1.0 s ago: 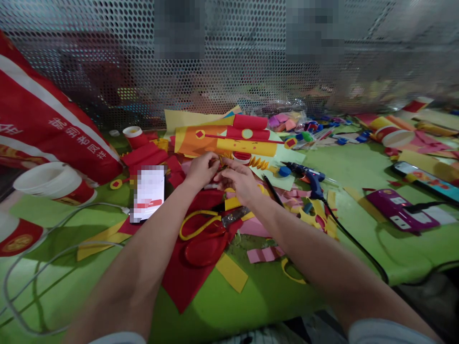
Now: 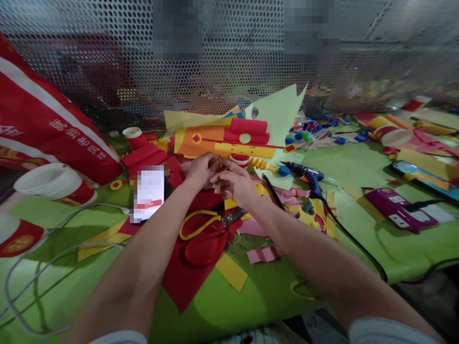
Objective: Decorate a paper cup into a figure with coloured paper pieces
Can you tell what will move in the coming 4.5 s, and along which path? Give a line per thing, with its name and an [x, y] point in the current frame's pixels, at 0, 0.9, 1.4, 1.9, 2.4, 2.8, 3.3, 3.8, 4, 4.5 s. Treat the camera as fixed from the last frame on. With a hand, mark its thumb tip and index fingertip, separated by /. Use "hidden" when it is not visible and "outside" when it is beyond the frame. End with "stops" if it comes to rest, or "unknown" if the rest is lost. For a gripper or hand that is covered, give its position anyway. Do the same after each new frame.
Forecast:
paper cup figure with red hat: [240, 151] [241, 151] [241, 150] [240, 151] [244, 152] [239, 150] [238, 152] [239, 152] [238, 149] [219, 127]
left hand: [214, 164]/[219, 162] [214, 165]/[218, 161] [208, 167]/[213, 157] [200, 163]/[201, 153] [217, 164]/[218, 165] [234, 176]/[225, 177] [246, 176]/[228, 172] [248, 173]/[229, 171] [246, 171]/[229, 169] [236, 152]/[216, 153]
right hand: [220, 176]/[216, 164] [221, 175]/[217, 159] [224, 175]/[222, 157] [224, 175]/[219, 172] [271, 169]/[273, 175] [275, 186]/[271, 190] [272, 191]/[267, 193] [271, 191]/[265, 195] [270, 192]/[264, 194] [267, 196]/[261, 198]

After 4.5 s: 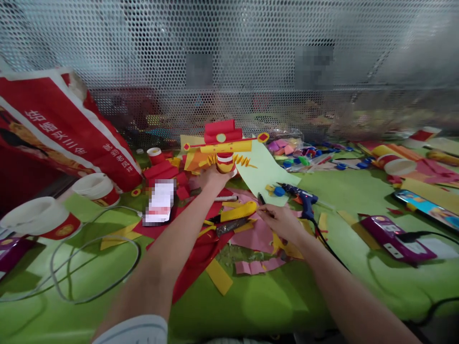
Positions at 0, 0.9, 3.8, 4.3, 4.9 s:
paper cup figure with red hat: [223, 151] [192, 133] hidden [182, 144] [182, 141]
left hand: [235, 172]/[219, 172] [202, 150]/[190, 151] unknown
right hand: [260, 212]/[255, 214] [248, 191]/[251, 174] [238, 191]/[242, 193] [241, 205]/[242, 204] [245, 210]/[242, 207]

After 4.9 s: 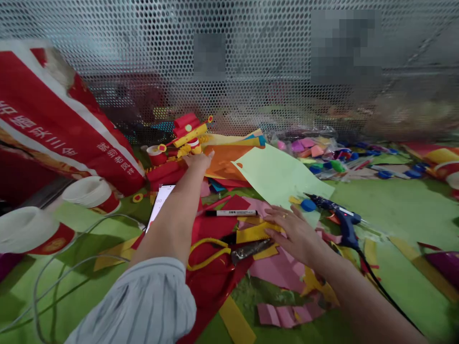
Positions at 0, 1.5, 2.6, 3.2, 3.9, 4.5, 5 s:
scissors with red and yellow handles: [224, 257] [224, 257] [224, 257] [224, 257] [224, 257] [224, 257] [232, 267]
left hand: [212, 153]/[201, 157] [198, 151]/[183, 153] unknown
right hand: [267, 230]/[262, 223] [265, 238]/[258, 229] [264, 235]/[258, 228] [286, 235]/[278, 245] [275, 229]/[272, 234] [280, 231]/[270, 229] [276, 235]/[259, 222]

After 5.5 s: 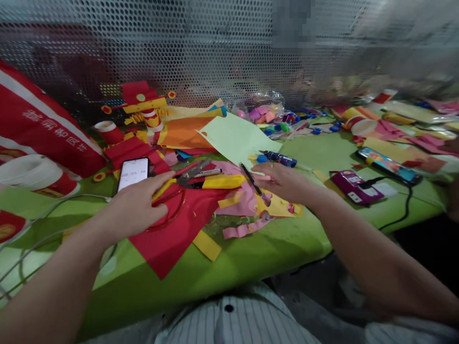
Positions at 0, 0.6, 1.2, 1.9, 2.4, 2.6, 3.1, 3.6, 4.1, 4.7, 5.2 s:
scissors with red and yellow handles: [171, 187] [171, 180] [156, 180] stops
yellow paper scrap with round holes: [278, 204] [285, 189] [220, 182] [181, 156] [207, 174] [207, 175] [197, 174] stops
left hand: [161, 202]/[172, 174] [165, 189]/[166, 176] [235, 199]/[233, 191] [181, 163]/[177, 157] [193, 178]/[199, 164] [192, 185]/[201, 177] [205, 208]/[210, 188] [207, 204]/[204, 184] [209, 209]/[207, 189] [118, 154]/[113, 155] [145, 145]/[140, 142]
right hand: [254, 182]/[247, 173] [266, 203]/[257, 206] [220, 163]/[220, 161] [219, 221]/[214, 218] [214, 242]/[211, 243] [221, 223]/[218, 225] [198, 152]/[198, 154] [206, 151]/[204, 150] [198, 154]/[197, 152] [201, 150]/[200, 152] [210, 153]/[209, 151]

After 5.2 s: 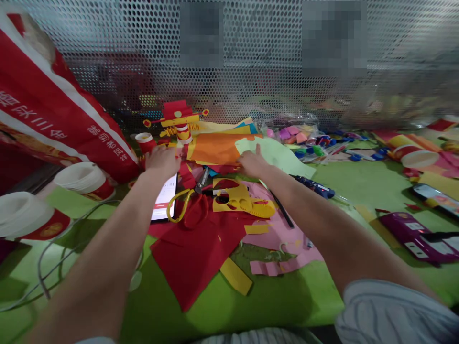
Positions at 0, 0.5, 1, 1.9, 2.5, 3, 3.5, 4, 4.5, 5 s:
red paper sheet with curved cut edge: [224, 169] [218, 157] [220, 132] [234, 147] [226, 149] [219, 151] [229, 174] [243, 196] [255, 214] [254, 207]
left hand: [179, 158]/[174, 154] [219, 194]/[217, 185] [217, 191]/[214, 182] [224, 190]/[219, 183] [233, 183]/[228, 176] [218, 173]/[214, 167] [219, 193]/[227, 190] [224, 234]/[235, 222] [210, 230]/[225, 225] [245, 249]/[248, 244]
right hand: [239, 169]/[236, 167] [234, 157]/[234, 160] [248, 117]/[245, 121] [258, 142]/[254, 138] unknown

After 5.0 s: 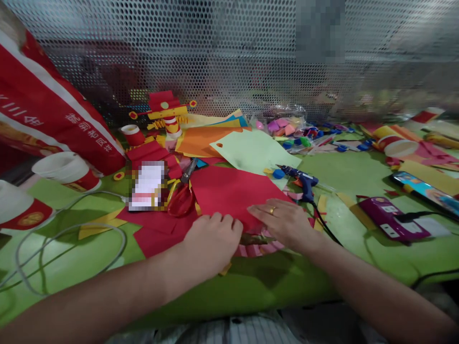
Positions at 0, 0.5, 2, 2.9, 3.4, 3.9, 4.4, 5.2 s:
red paper sheet with curved cut edge: [237, 196] [228, 192] [207, 189] [210, 184] [212, 179] [212, 181] [213, 179] [260, 172]
left hand: [224, 235]/[228, 231] [235, 247]/[235, 242] [212, 219]/[209, 226] [222, 227]/[222, 230] [222, 217]/[225, 220] [224, 218]/[226, 221] [225, 219]/[225, 220] [230, 203]/[228, 215]
right hand: [260, 219]/[244, 215] [262, 200]/[243, 200] [252, 207]/[242, 187] [228, 227]/[226, 227] [236, 216]/[233, 219] [233, 217]/[230, 219] [231, 220]/[228, 220] [230, 203]/[224, 209]

